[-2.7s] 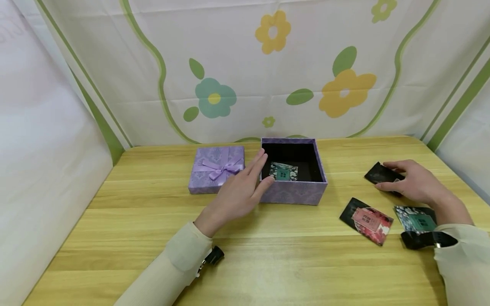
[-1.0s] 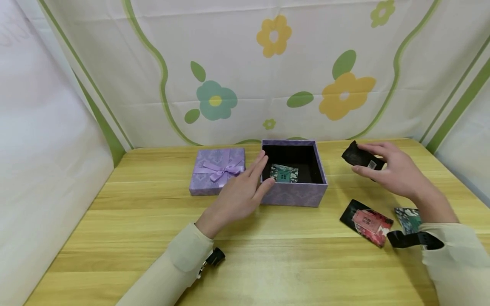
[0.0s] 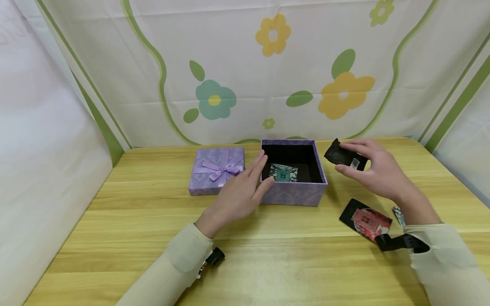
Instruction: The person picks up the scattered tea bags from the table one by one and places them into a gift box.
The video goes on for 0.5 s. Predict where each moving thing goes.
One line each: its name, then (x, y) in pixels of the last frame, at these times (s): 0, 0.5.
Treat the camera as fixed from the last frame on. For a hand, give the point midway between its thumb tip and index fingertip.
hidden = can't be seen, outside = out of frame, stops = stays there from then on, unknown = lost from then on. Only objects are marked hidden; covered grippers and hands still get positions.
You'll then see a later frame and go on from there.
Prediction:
black tea bag with barcode: (345, 157) (334, 158)
right hand: (340, 157) (328, 157)

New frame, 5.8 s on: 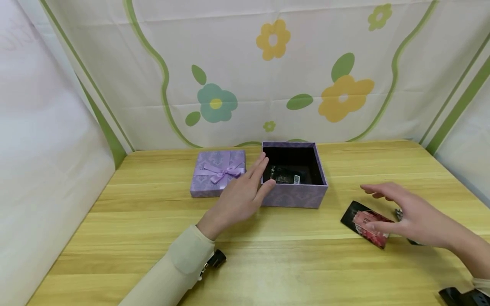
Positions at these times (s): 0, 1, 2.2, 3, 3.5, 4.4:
red and black tea bag: (367, 224) (366, 221) (363, 205) (349, 172) (331, 160) (295, 152)
right hand: (367, 207) (364, 221) (362, 206) (351, 176) (331, 163) (296, 154)

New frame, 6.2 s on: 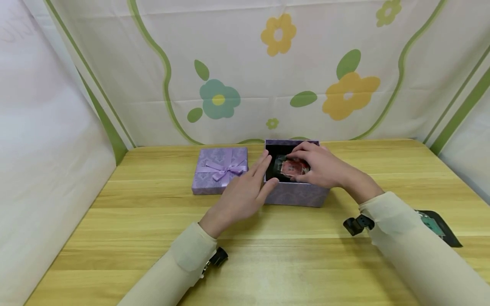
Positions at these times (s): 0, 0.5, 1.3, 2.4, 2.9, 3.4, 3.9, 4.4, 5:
green and black tea bag: (433, 226) (433, 226) (433, 226) (433, 226) (433, 226) (429, 227) (428, 226) (423, 213) (397, 194)
right hand: (290, 168) (291, 166) (331, 162) (403, 195) (418, 218) (418, 227) (417, 226) (411, 212) (389, 188)

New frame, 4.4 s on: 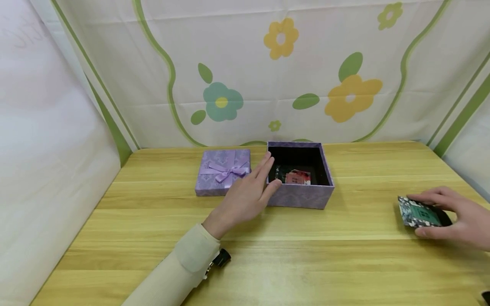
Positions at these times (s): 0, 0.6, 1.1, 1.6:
green and black tea bag: (423, 213) (397, 193) (365, 175) (328, 159)
right hand: (415, 214) (392, 190) (362, 174) (323, 160)

